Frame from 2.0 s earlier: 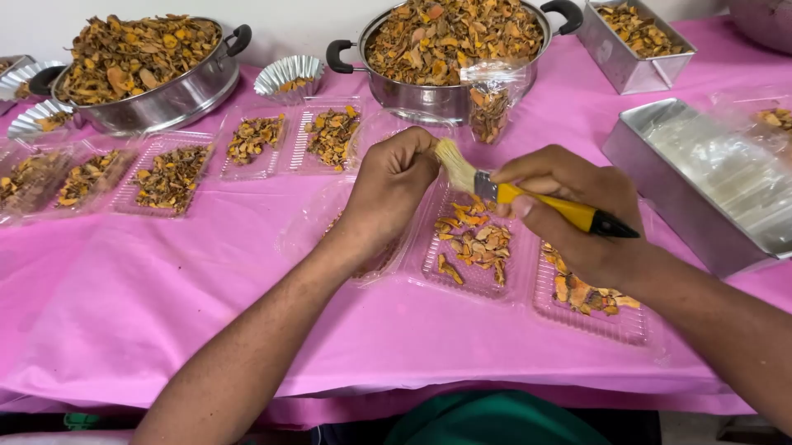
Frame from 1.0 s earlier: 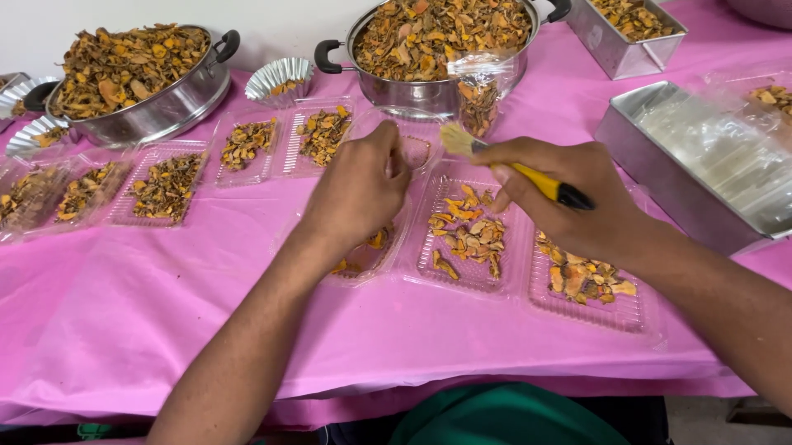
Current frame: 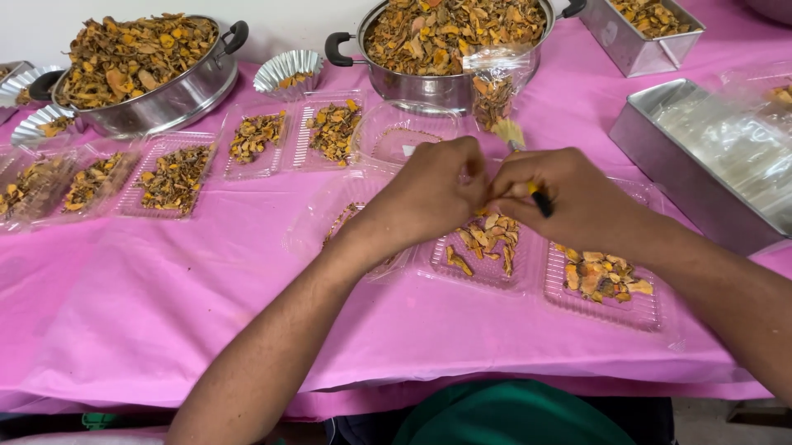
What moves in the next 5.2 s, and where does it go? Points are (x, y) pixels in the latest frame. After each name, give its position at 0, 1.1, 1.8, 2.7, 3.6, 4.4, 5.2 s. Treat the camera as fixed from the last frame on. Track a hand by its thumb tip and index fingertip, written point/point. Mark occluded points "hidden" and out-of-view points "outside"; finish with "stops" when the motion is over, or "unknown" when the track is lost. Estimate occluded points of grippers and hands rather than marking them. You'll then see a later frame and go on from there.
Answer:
yellow-handled paintbrush: (525, 171) (552, 149) (546, 149) (549, 190) (549, 174) (524, 162) (577, 163)
small yellow turmeric slice: (488, 195) (495, 193) (493, 186) (456, 149) (453, 149) (487, 181) (455, 156)
left hand: (480, 181)/(481, 183) (488, 191)/(472, 212) (485, 196)/(463, 201) (446, 166)/(434, 176) (454, 155)/(438, 168) (484, 182)/(480, 192) (447, 173)/(448, 170)
right hand: (501, 212)/(493, 210) (495, 187)/(496, 180) (505, 167)/(501, 181) (576, 185)/(535, 183) (567, 167)/(535, 167) (491, 178)/(490, 178) (570, 159)/(548, 134)

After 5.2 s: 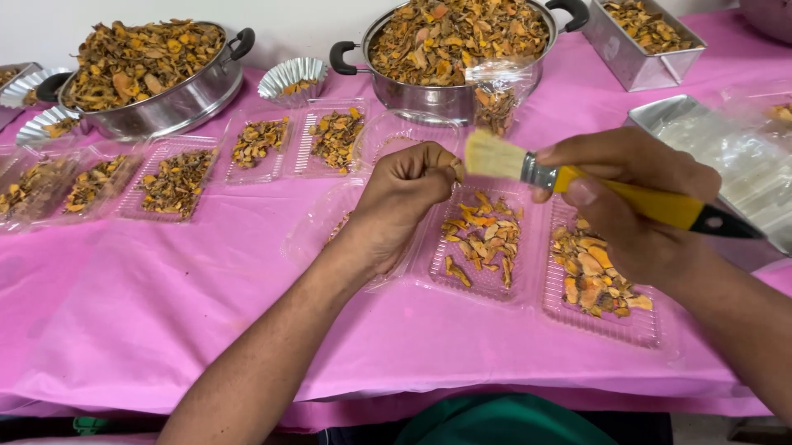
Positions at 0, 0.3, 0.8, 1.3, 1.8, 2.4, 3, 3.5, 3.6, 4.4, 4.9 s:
yellow-handled paintbrush: (582, 184) (579, 189) (526, 185) (502, 203) (546, 160) (541, 170) (543, 200) (562, 190) (539, 210) (616, 174) (510, 218)
long tan turmeric slice: hidden hidden hidden hidden (494, 193) (487, 205) (458, 176) (457, 172) (447, 163) (482, 150) (455, 153)
left hand: (449, 188)/(451, 186) (448, 188)/(450, 186) (364, 196)/(372, 173) (425, 180)/(421, 172) (481, 194)/(483, 208) (481, 211)/(477, 218) (454, 186)/(421, 193) (453, 184)/(436, 193) (450, 182)/(452, 182) (471, 157)/(470, 161) (465, 173)/(451, 173)
right hand: (574, 179)/(552, 153) (572, 185)/(548, 158) (517, 221)/(493, 227) (486, 251)/(490, 243) (499, 194)/(501, 191) (492, 204)/(491, 199) (546, 197)/(511, 174) (572, 179)/(531, 163) (545, 194)/(504, 182) (650, 162)/(595, 150) (517, 245)/(470, 216)

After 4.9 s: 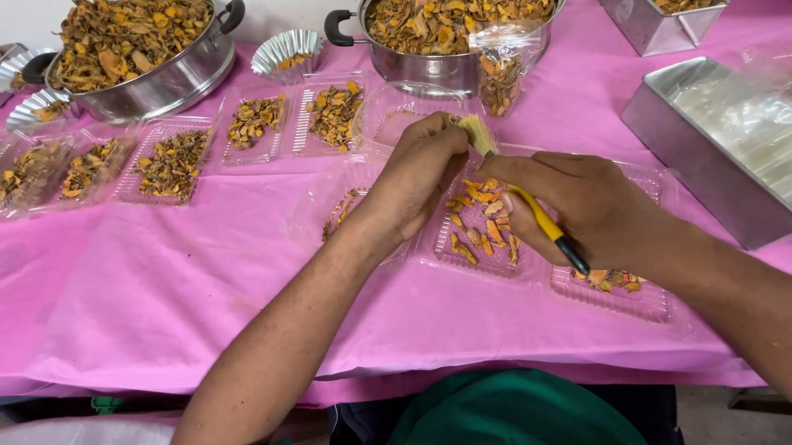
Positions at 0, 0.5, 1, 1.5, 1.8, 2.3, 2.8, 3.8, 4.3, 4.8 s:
yellow-handled paintbrush: (517, 192) (564, 120) (549, 141) (548, 150) (621, 147) (596, 178) (557, 187) (541, 158) (514, 181) (540, 150)
long tan turmeric slice: (458, 125) (479, 141) (502, 163) (498, 162) (482, 153) (472, 146) (457, 130) hidden hidden hidden
left hand: (469, 146)/(455, 146) (471, 149)/(483, 145) (498, 164)/(487, 184) (492, 174)/(486, 186) (475, 161)/(456, 175) (466, 161)/(467, 167) (458, 140)/(453, 152) (387, 202)/(372, 206) (438, 174)/(427, 186) (485, 179)/(475, 196)
right hand: (524, 220)/(475, 191) (535, 124)/(512, 123) (510, 161)/(514, 168) (507, 165)/(509, 168) (612, 133)/(594, 93) (577, 164)/(556, 160) (551, 180)/(536, 178) (545, 196)/(496, 190) (511, 231)/(484, 224) (495, 174)/(498, 173)

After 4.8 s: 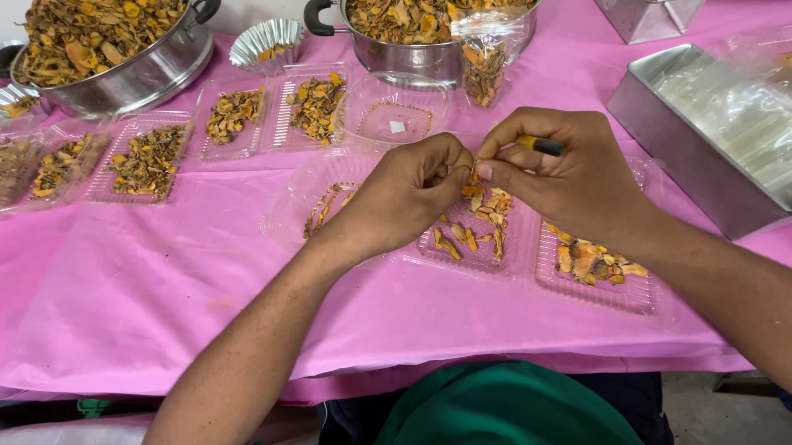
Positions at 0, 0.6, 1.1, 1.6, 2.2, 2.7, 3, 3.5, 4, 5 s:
yellow-handled paintbrush: (522, 141) (523, 146) (551, 137) (551, 177) (542, 179) (501, 143) (520, 138) (523, 141) (566, 160) (561, 171)
small orange turmeric slice: (474, 173) (473, 171) (457, 151) (448, 147) (445, 139) (456, 150) (467, 166) (468, 158) (449, 149) (428, 130)
left hand: (467, 171)/(456, 189) (466, 183)/(460, 191) (450, 169)/(431, 172) (451, 158)/(429, 166) (447, 158)/(430, 165) (453, 167)/(439, 171) (456, 158)/(457, 167) (462, 172)/(455, 178) (453, 158)/(411, 165) (423, 143)/(419, 148)
right hand: (477, 166)/(480, 165) (475, 168)/(485, 169) (530, 120)/(500, 129) (531, 164)/(537, 143) (526, 174)/(519, 161) (480, 176)/(465, 152) (481, 159)/(480, 157) (475, 158)/(477, 154) (554, 181)/(523, 147) (551, 192)/(527, 177)

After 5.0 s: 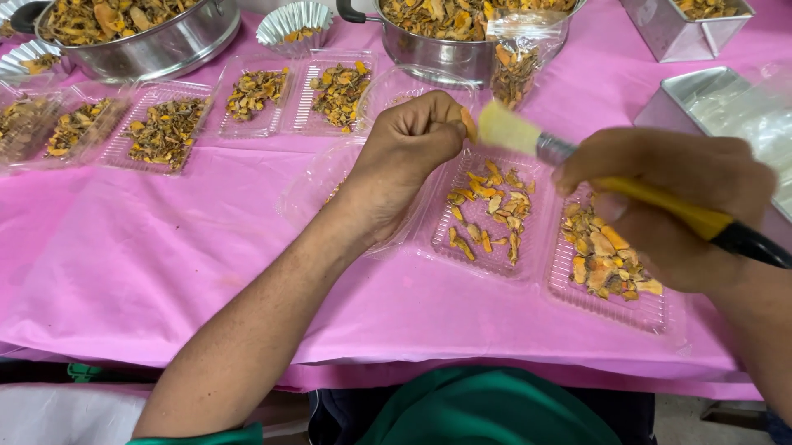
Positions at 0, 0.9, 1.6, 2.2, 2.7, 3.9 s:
yellow-handled paintbrush: (609, 178) (527, 167) (518, 159) (518, 156) (526, 148) (552, 136)
lobed bright orange turmeric slice: hidden hidden hidden hidden (486, 169) (512, 151)
left hand: (461, 137)/(458, 141) (396, 153)/(398, 142) (435, 153)/(428, 151) (438, 155)/(433, 155) (459, 159)/(449, 163) (517, 200)/(509, 197)
right hand: (598, 198)/(569, 180) (502, 214)/(498, 195) (499, 194)/(489, 183) (501, 198)/(503, 190) (504, 183)/(498, 173) (510, 151)/(508, 158)

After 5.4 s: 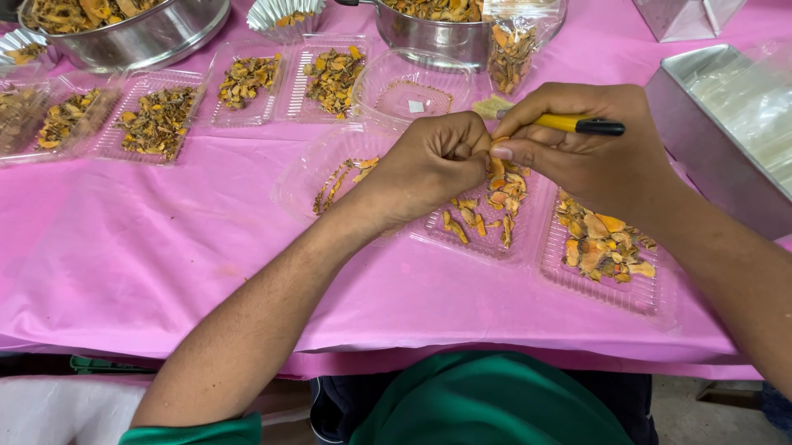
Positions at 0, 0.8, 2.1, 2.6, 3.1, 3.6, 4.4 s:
yellow-handled paintbrush: (547, 120) (589, 139) (578, 155) (589, 128) (556, 114) (563, 131) (602, 125)
lobed bright orange turmeric slice: (496, 155) (472, 121) (464, 102) (470, 116) (499, 137) (506, 137) (483, 126)
left hand: (484, 167)/(475, 170) (465, 138)/(453, 135) (450, 126)/(445, 125) (459, 131)/(449, 130) (477, 155)/(466, 153) (487, 144)/(492, 149) (467, 141)/(471, 140)
right hand: (493, 154)/(498, 131) (569, 132)/(547, 126) (560, 135)/(536, 135) (567, 120)/(546, 88) (508, 134)/(496, 124) (526, 128)/(523, 138) (588, 114)/(595, 94)

